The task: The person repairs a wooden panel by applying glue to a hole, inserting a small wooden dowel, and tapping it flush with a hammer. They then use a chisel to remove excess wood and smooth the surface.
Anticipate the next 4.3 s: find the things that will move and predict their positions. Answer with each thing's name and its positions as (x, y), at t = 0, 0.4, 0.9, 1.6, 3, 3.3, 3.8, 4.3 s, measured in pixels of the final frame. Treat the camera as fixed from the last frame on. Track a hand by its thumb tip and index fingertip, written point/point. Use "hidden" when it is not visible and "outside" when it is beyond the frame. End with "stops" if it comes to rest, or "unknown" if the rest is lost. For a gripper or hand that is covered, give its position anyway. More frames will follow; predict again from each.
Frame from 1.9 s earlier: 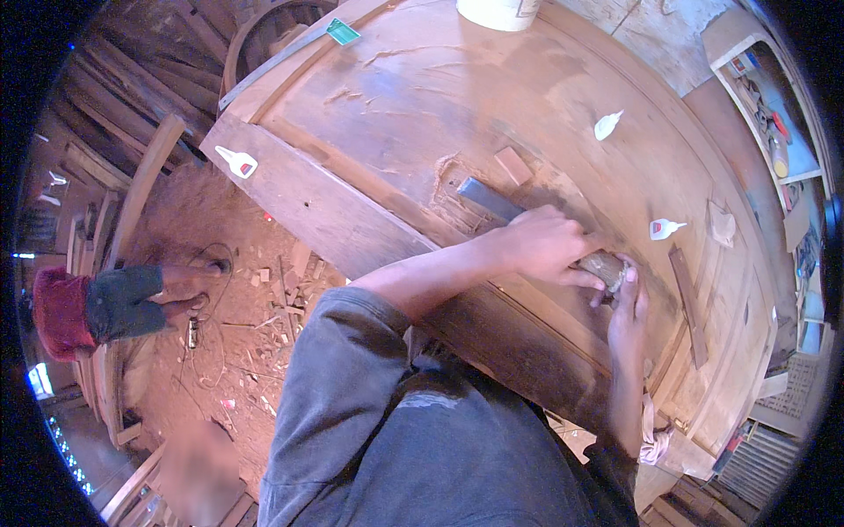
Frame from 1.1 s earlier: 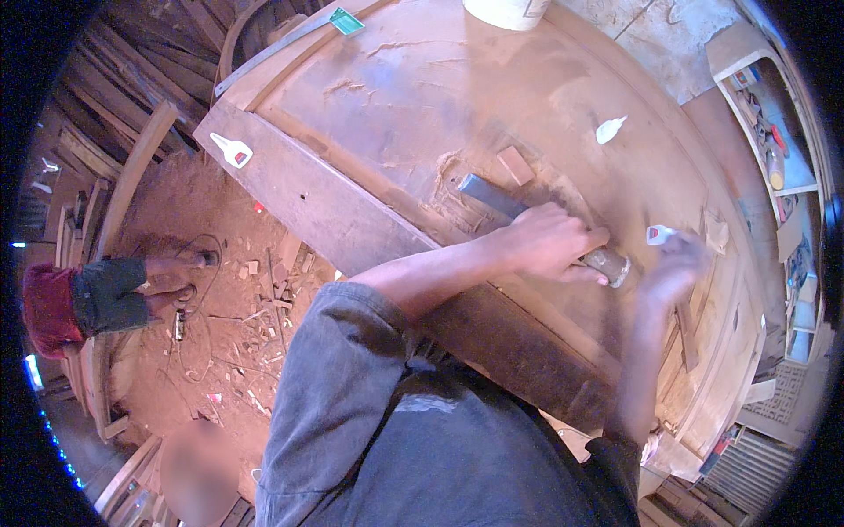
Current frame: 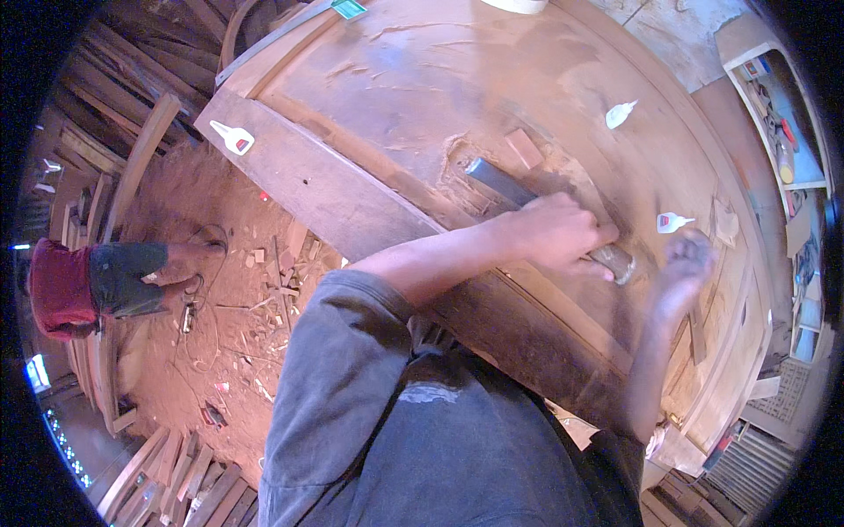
wide steel chisel with wooden handle: (522, 196) (522, 196) (519, 192) (515, 187) (520, 207) (511, 203) (521, 214) (558, 241)
left hand: (605, 282)/(597, 239) (606, 276)/(596, 232) (610, 271)/(596, 230) (604, 273)/(587, 225) (573, 280)/(594, 247) (559, 284)/(581, 253) (560, 283)/(576, 254) (468, 199)/(459, 152)
right hand: (706, 247)/(682, 231) (707, 218)/(672, 202) (721, 239)/(696, 231) (712, 245)/(692, 226) (576, 289)/(591, 251) (558, 295)/(574, 255) (572, 300)/(588, 263) (588, 313)/(598, 288)

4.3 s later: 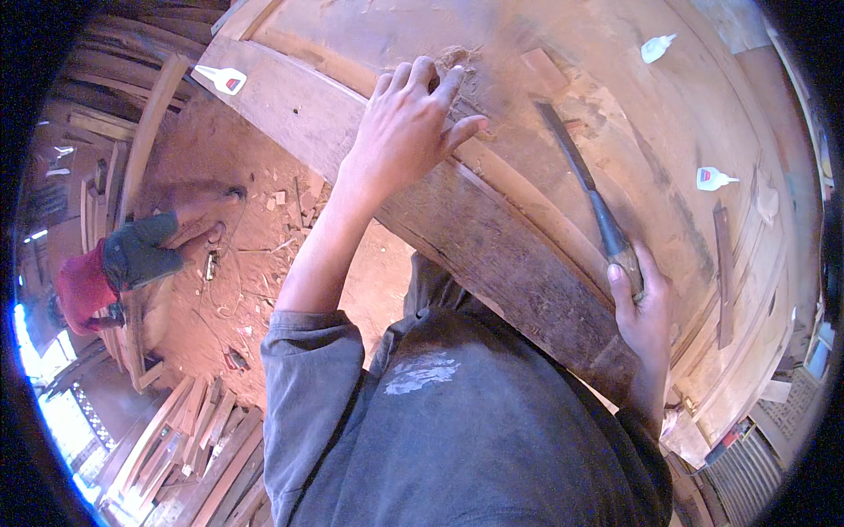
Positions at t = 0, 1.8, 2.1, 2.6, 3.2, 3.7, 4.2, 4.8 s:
wide steel chisel with wooden handle: (585, 179) (579, 188) (581, 188) (582, 188) (568, 200) (555, 217) (551, 219) (560, 225)
left hand: (478, 122)/(466, 70) (474, 115)/(453, 75) (480, 124)/(465, 88) (475, 111)/(469, 83) (484, 110)/(493, 120) (455, 97)/(455, 144) (438, 112)/(456, 157) (467, 158)/(464, 186)
right hand: (615, 268)/(628, 240) (603, 269)/(618, 239) (604, 269)/(618, 240) (606, 270)/(619, 241) (591, 281)/(622, 241) (586, 283)/(617, 245) stops

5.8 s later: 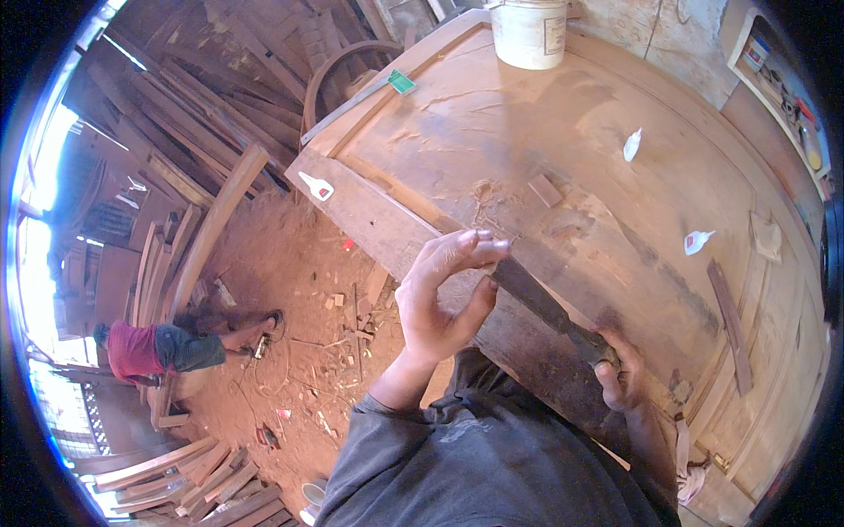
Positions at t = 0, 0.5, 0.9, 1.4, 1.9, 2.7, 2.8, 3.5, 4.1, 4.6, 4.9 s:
wide steel chisel with wooden handle: (561, 321) (557, 317) (558, 313) (562, 310) (515, 332) (616, 385) (633, 384) (693, 413) stops
left hand: (498, 281)/(457, 229) (494, 276)/(439, 232) (501, 272)/(452, 230) (537, 285)/(490, 208) (519, 421)/(511, 328) (641, 397)/(605, 375) (666, 435)/(657, 405) (711, 447)/(714, 439) (709, 450)/(713, 438) (718, 451)/(724, 433) (722, 450)/(727, 427)
right hand: (599, 368)/(595, 333) (602, 368)/(591, 337) (609, 368)/(589, 342) (617, 369)/(577, 351) (574, 382)/(558, 345) (620, 427)/(624, 402) (669, 444)/(677, 411) (715, 460)/(725, 439) (714, 461)/(725, 435) (729, 453)/(737, 430) (769, 394)/(764, 385)

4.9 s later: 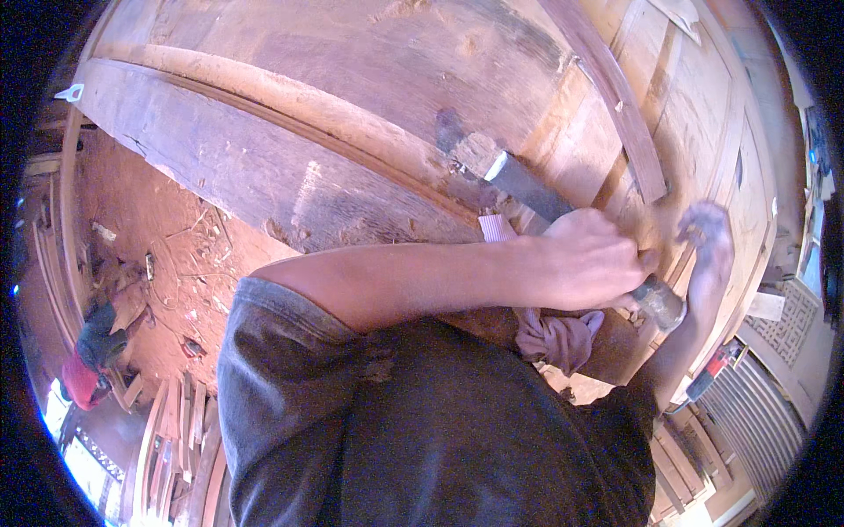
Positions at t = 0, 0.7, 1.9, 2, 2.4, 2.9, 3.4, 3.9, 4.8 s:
wide steel chisel with wooden handle: (559, 211) (562, 203) (548, 189) (546, 187) (546, 188) (549, 190) (545, 188) (550, 191) (541, 185)
long flat brown wooden stick: (612, 86) (645, 75) (670, 334) (659, 319) (677, 339) (672, 316) (672, 336) (687, 358) (673, 328)
left hand: (624, 299)/(630, 258) (644, 290)/(645, 240) (634, 272)/(623, 228) (632, 271)/(621, 228) (633, 276)/(622, 229) (630, 279)/(627, 233) (624, 280)/(620, 231) (630, 282)/(625, 231) (628, 275)/(621, 228)
right hand: (707, 222)/(694, 205) (658, 141)/(669, 140) (650, 352)/(650, 339) (646, 347)/(642, 332) (670, 346)/(663, 323) (665, 348)/(658, 326) (658, 356)/(647, 331) (672, 368)/(670, 341) (659, 352)/(646, 331)

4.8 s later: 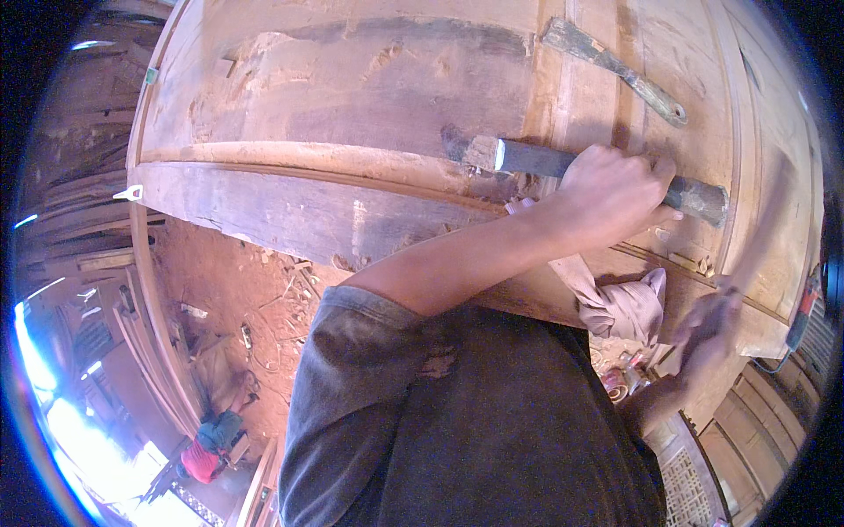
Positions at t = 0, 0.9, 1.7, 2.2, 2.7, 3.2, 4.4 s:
long flat brown wooden stick: (745, 267) (768, 272) (749, 266) (747, 273) (735, 265) (732, 260) (730, 258)
right hand: (738, 299)/(720, 281) (754, 290)/(739, 267) (743, 305)/(727, 281) (737, 310)/(719, 289) (735, 304)/(724, 282) (732, 301)/(718, 283) (724, 285)/(704, 288)

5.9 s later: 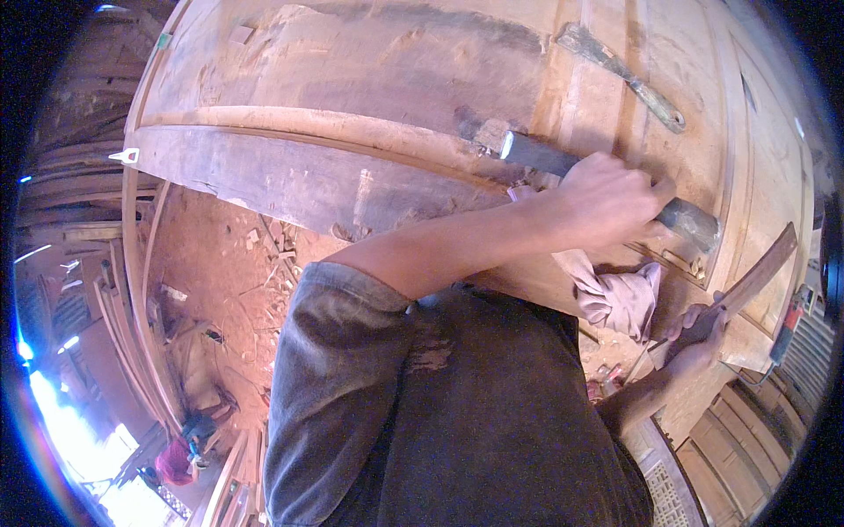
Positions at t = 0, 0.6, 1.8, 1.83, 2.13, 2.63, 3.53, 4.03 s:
long flat brown wooden stick: (738, 296) (718, 286) (716, 284) (720, 290) (724, 290) (716, 285) stops
right hand: (723, 314)/(712, 289) (712, 322)/(697, 303) (702, 303)/(680, 294) (705, 303)/(684, 294) (714, 308)/(701, 288) (706, 314)/(691, 292) (702, 321)/(683, 309) (691, 313)/(667, 313)

